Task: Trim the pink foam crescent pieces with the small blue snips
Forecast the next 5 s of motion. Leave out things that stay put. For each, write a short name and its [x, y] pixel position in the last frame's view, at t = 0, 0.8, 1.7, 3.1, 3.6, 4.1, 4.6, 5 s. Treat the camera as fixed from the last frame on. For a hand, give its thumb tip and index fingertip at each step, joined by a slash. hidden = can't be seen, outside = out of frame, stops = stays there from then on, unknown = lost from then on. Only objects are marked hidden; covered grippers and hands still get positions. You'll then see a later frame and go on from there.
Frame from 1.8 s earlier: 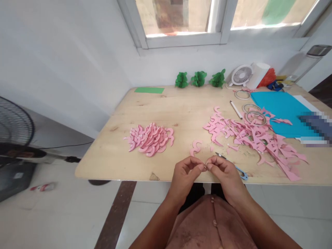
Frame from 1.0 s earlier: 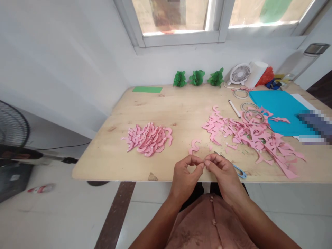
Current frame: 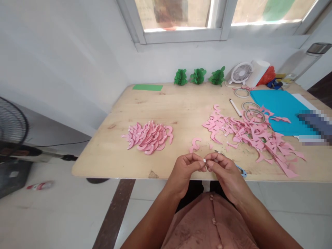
tiny white adhesive piece: [204, 160] [206, 161] [205, 164] [209, 169] stops
left hand: [206, 164]/[204, 167] [205, 165]/[206, 169] [207, 166]/[206, 170] [210, 170]/[209, 173] [209, 169]/[209, 174] [208, 173]/[207, 178] stops
right hand: [208, 160]/[206, 160] [206, 162]/[208, 166] [207, 164]/[208, 168] [213, 170]/[212, 173] [216, 173]/[212, 177] [218, 173]/[208, 176] stops

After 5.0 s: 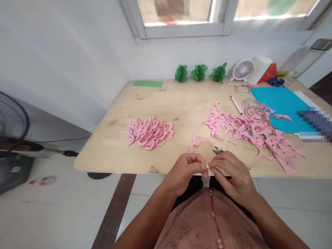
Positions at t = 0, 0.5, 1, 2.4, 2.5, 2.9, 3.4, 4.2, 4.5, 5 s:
pink foam crescent piece: [194, 142] [194, 142] [194, 142] [194, 142] [194, 142] [194, 142] [196, 145] [200, 140] [205, 139] [209, 143]
tiny white adhesive piece: [207, 166] [208, 166] [208, 168] [206, 160] [207, 160] hidden hidden hidden [209, 153] [207, 150]
left hand: [208, 168]/[207, 170] [209, 167]/[207, 171] [208, 168]/[206, 172] [206, 158]/[206, 162] [206, 158]/[206, 163] [194, 140]/[196, 140] [196, 138]/[198, 138] [195, 142]/[191, 141] [203, 147]/[199, 147] [207, 150]/[206, 150]
right hand: [215, 168]/[209, 171] [214, 167]/[211, 170] [212, 168]/[211, 172] [211, 162]/[208, 164] [212, 162]/[208, 164] [216, 161]/[213, 163] [218, 165]/[216, 167] [214, 159]/[213, 162] [211, 154]/[210, 158] [210, 153]/[209, 153]

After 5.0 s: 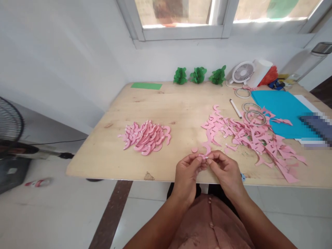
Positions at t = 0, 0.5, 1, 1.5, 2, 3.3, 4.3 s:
left hand: [205, 158]/[204, 158] [206, 158]/[208, 157] [207, 158]/[210, 156] [205, 159]/[208, 159] [209, 154]/[209, 156] [208, 157]/[209, 163] [208, 162]/[209, 162]

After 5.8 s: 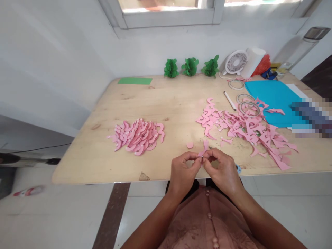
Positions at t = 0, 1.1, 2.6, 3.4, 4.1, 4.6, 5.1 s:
small blue snips: [238, 168] [238, 168] [238, 168] [221, 156] [220, 153] [220, 156] [214, 156]
pink foam crescent piece: [204, 149] [204, 151] [198, 169] [194, 164] [197, 165] [199, 157] [205, 169]
left hand: [201, 159]/[204, 159] [203, 158]/[203, 160] [200, 163]/[198, 166] [196, 157]/[194, 162] [198, 158]/[195, 161] [202, 154]/[192, 139] [208, 160]/[212, 156]
right hand: [206, 159]/[203, 161] [205, 157]/[205, 161] [198, 167]/[201, 176] [217, 157]/[219, 154] [223, 157]/[221, 155] [223, 152]/[217, 158] [217, 161]/[212, 153]

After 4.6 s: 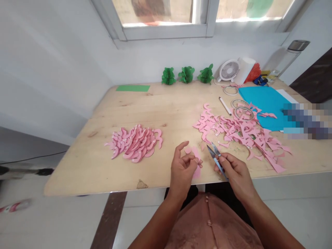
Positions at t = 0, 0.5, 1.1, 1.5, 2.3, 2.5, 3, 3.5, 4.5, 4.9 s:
small blue snips: [217, 160] [212, 160] [209, 164] [208, 167] [211, 172] [211, 172] [211, 173] [212, 173] [212, 175] [209, 167]
pink foam crescent piece: [197, 162] [203, 174] [204, 175] [202, 176] [204, 180] [204, 181] [204, 181] [205, 181] [205, 183] [202, 175]
left hand: [200, 158]/[189, 144] [206, 164]/[209, 160] [208, 161]/[210, 164] [205, 162]/[206, 164] [208, 165]/[211, 168] [208, 166]/[211, 168] [208, 166]/[211, 169] [209, 166]/[213, 168] [210, 166]/[212, 169] [208, 161]/[210, 165]
right hand: [220, 157]/[215, 162] [215, 165]/[209, 157] [212, 169]/[206, 161] [212, 173]/[206, 164] [213, 162]/[211, 161] [214, 161]/[212, 163] [215, 163]/[212, 165] [217, 163]/[212, 161] [216, 165]/[212, 167] [220, 162]/[218, 163]

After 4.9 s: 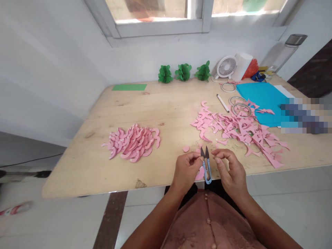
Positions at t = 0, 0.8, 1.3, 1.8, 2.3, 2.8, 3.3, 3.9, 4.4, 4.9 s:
small blue snips: [206, 165] [197, 149] stops
pink foam crescent piece: [200, 172] [194, 151] [199, 154] [202, 156] [202, 156] [206, 160] [207, 159] [208, 157] [208, 155] [208, 160]
left hand: [206, 158]/[207, 162] [197, 153]/[193, 143] [200, 152]/[190, 137] [200, 150]/[200, 150] [200, 151]/[201, 153] [208, 155]/[209, 157] [209, 157]/[212, 156] [210, 159]/[213, 154] [210, 159]/[213, 155] [208, 158]/[210, 158]
right hand: [218, 159]/[216, 160] [212, 159]/[211, 162] [205, 161]/[205, 166] [207, 162]/[207, 164] [208, 163]/[208, 167] [210, 153]/[210, 156] [209, 152]/[209, 155] [211, 152]/[210, 154] [211, 154]/[211, 155] [213, 155]/[210, 156]

